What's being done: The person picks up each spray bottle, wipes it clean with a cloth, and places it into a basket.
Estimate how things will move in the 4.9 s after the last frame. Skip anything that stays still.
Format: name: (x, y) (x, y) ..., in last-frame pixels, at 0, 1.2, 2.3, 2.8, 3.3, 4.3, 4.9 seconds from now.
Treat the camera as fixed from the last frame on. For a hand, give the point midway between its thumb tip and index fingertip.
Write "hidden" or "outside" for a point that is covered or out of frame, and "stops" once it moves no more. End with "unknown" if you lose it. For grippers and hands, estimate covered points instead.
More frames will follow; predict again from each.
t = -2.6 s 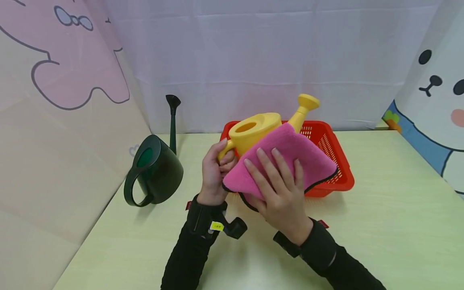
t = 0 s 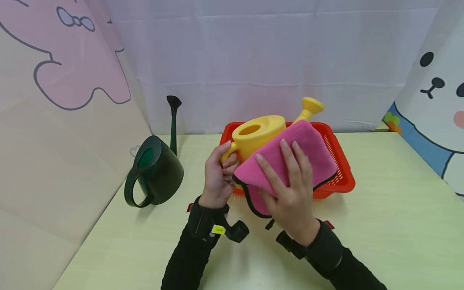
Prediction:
right hand: (257, 170) (242, 180) (278, 154) (252, 172) (256, 168) (273, 160) (244, 181)

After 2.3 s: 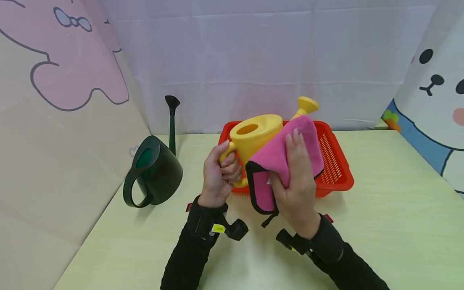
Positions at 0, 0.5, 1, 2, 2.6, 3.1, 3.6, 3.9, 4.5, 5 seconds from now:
pink cloth with black trim: (284, 163) (283, 164) (284, 163) (291, 162) (281, 168) (287, 162) (292, 157) (290, 159) (283, 165) (291, 159)
right hand: (276, 153) (250, 172) (254, 168) (271, 160) (241, 181) (257, 170) (287, 147) (275, 155) (243, 179) (280, 154)

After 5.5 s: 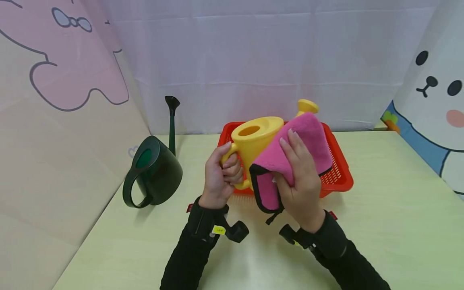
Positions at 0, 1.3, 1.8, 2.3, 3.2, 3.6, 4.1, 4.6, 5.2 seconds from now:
yellow watering can: (257, 147) (258, 148) (255, 142) (254, 138) (256, 144) (255, 140) (254, 138) (255, 143) (257, 142)
pink cloth with black trim: (290, 160) (292, 159) (289, 160) (281, 166) (291, 160) (288, 163) (281, 167) (291, 160) (292, 159)
right hand: (275, 156) (285, 148) (264, 164) (242, 182) (280, 152) (259, 170) (242, 184) (271, 163) (277, 153)

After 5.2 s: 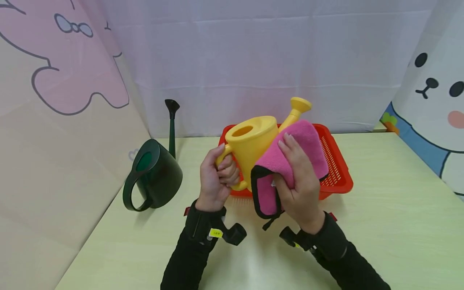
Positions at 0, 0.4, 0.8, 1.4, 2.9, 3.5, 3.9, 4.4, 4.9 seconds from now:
yellow watering can: (254, 147) (252, 144) (252, 144) (252, 149) (250, 146) (248, 145) (247, 139) (247, 139) (248, 144)
pink cloth with black trim: (289, 164) (284, 170) (275, 176) (284, 166) (284, 167) (284, 165) (271, 176) (274, 174) (282, 165)
left hand: (221, 158) (219, 158) (220, 158) (218, 159) (215, 157) (212, 156) stops
right hand: (274, 158) (250, 179) (235, 192) (274, 160) (263, 174) (262, 170) (235, 193) (239, 190) (274, 159)

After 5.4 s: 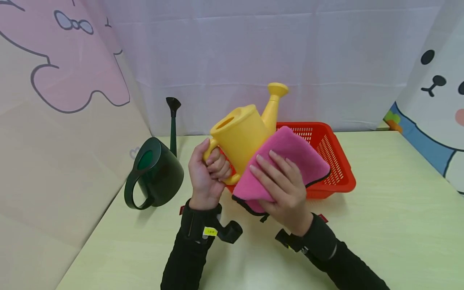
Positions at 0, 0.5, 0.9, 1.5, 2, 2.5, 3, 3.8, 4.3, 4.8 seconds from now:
yellow watering can: (245, 139) (244, 136) (244, 139) (246, 141) (250, 138) (249, 139) (252, 145) (249, 140) (247, 139) (255, 150)
pink cloth with black trim: (281, 168) (269, 177) (280, 168) (285, 166) (277, 175) (283, 170) (288, 165) (275, 172) (275, 172) (290, 160)
left hand: (207, 153) (206, 152) (206, 152) (206, 154) (213, 155) (213, 155) (212, 155) (215, 156) stops
right hand: (249, 180) (232, 193) (249, 183) (276, 158) (238, 188) (249, 184) (288, 152) (242, 190) (244, 189) (287, 152)

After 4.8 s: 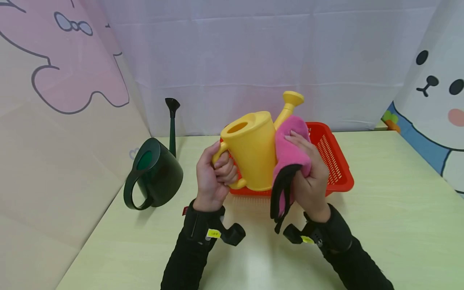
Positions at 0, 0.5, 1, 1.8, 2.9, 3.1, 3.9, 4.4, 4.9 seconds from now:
yellow watering can: (254, 149) (251, 145) (251, 139) (259, 151) (251, 142) (254, 149) (253, 142) stops
pink cloth with black trim: (289, 159) (286, 163) (273, 172) (293, 160) (280, 167) (292, 160) (280, 170) (271, 177) (278, 171)
left hand: (217, 155) (219, 155) (224, 156) (223, 158) (226, 157) stops
right hand: (286, 151) (265, 168) (242, 188) (292, 149) (251, 182) (273, 164) (245, 185) (235, 193) (246, 182)

